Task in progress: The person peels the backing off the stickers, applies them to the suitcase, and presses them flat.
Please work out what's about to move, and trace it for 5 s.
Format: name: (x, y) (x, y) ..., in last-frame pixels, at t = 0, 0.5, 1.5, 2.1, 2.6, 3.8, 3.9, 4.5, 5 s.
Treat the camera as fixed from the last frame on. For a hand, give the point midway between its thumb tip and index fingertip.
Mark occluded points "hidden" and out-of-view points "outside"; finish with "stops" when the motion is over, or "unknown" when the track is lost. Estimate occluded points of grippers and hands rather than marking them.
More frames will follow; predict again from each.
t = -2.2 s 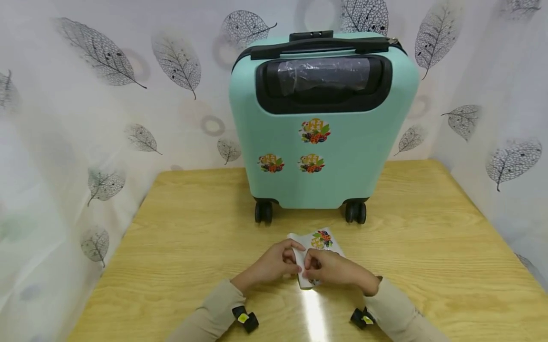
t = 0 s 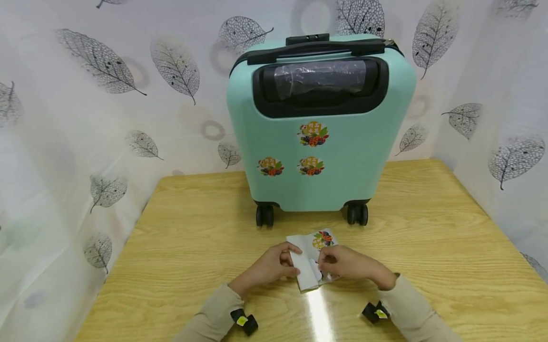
white sticker backing sheet: (313, 258) (311, 257) (303, 247) stops
colorful fruit sticker: (323, 272) (334, 267) (331, 246) (332, 236) (329, 230) (321, 226) stops
colorful fruit sticker: (323, 239) (321, 238) (313, 230) stops
left hand: (300, 263) (298, 262) (285, 252) (293, 243) (319, 242) (322, 239) (321, 238) (316, 234) (310, 227)
right hand: (320, 270) (328, 262) (344, 246) (346, 238) (342, 232) (333, 235) stops

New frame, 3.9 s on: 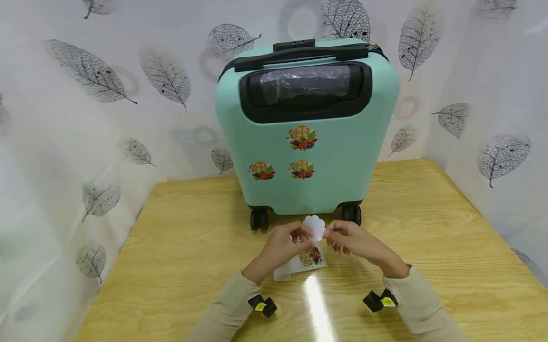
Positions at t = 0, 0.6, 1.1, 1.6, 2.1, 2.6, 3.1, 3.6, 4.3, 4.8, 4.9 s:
colorful fruit sticker: (313, 228) (315, 229) (313, 230) (312, 229) (312, 231) (309, 223) (305, 209) (303, 202) stops
left hand: (314, 241) (308, 237) (302, 230) (302, 229) (302, 230) (297, 225) (292, 215) (289, 208) stops
right hand: (325, 237) (325, 238) (327, 235) (326, 236) (324, 238) (320, 228) (313, 215) (312, 207) stops

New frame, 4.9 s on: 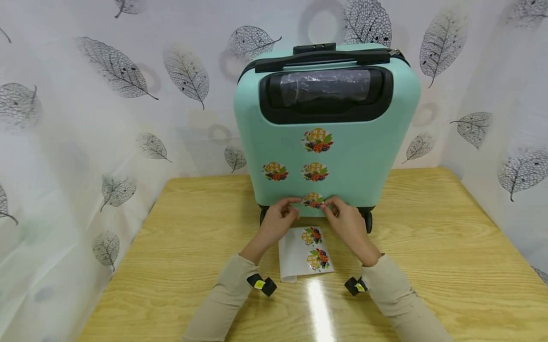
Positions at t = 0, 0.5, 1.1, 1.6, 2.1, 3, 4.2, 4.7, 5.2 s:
left hand: (299, 206) (300, 205) (299, 206) (313, 205) (309, 200) (308, 207) (287, 230) (290, 233) (299, 234)
right hand: (322, 207) (323, 207) (324, 211) (314, 204) (313, 199) (314, 206) (317, 234) (314, 240) (310, 242)

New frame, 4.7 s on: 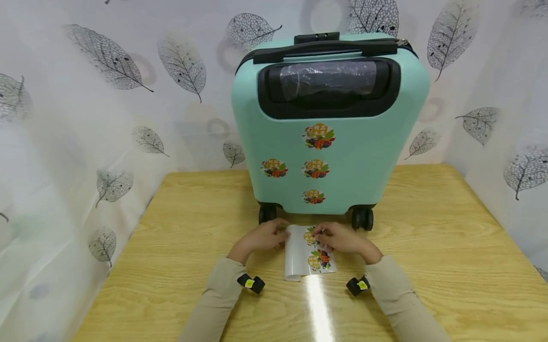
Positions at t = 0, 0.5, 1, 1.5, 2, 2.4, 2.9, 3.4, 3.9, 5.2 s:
left hand: (289, 230) (298, 231) stops
right hand: (314, 237) (310, 240) (309, 240) (307, 241) (308, 241) (308, 240) (308, 239) (307, 238) (308, 236) (329, 234)

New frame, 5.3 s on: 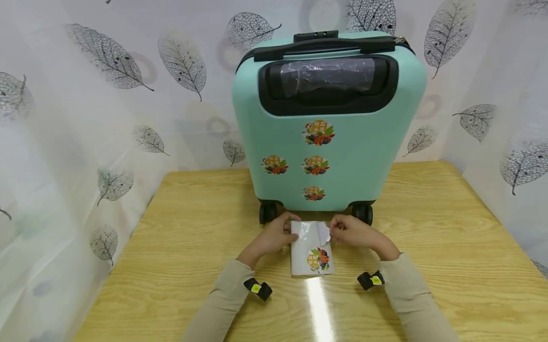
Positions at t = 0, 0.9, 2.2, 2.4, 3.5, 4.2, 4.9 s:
colorful fruit sticker: (325, 233) (334, 230) (334, 228) (333, 227) (323, 218) stops
left hand: (300, 229) (296, 232) (307, 231) (313, 231) (324, 231) (319, 223) (313, 215)
right hand: (331, 232) (345, 230) (346, 229) (346, 227) (336, 219) stops

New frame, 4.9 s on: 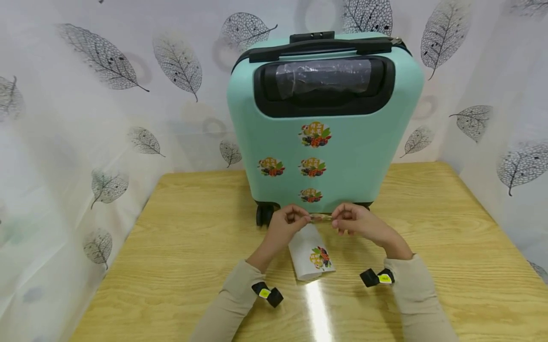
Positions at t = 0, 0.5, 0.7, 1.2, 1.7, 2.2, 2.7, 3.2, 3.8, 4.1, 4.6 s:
colorful fruit sticker: (321, 219) (322, 213) (325, 210) (337, 201) (344, 194) (345, 191) stops
left hand: (310, 217) (309, 215) (311, 213) (322, 206) (329, 201) (332, 200) (332, 200) (329, 199) (326, 197) (331, 198) (340, 192)
right hand: (332, 221) (333, 218) (337, 215) (349, 206) (356, 199) (356, 198) (355, 198) (355, 197) (359, 196) (356, 195) (345, 191)

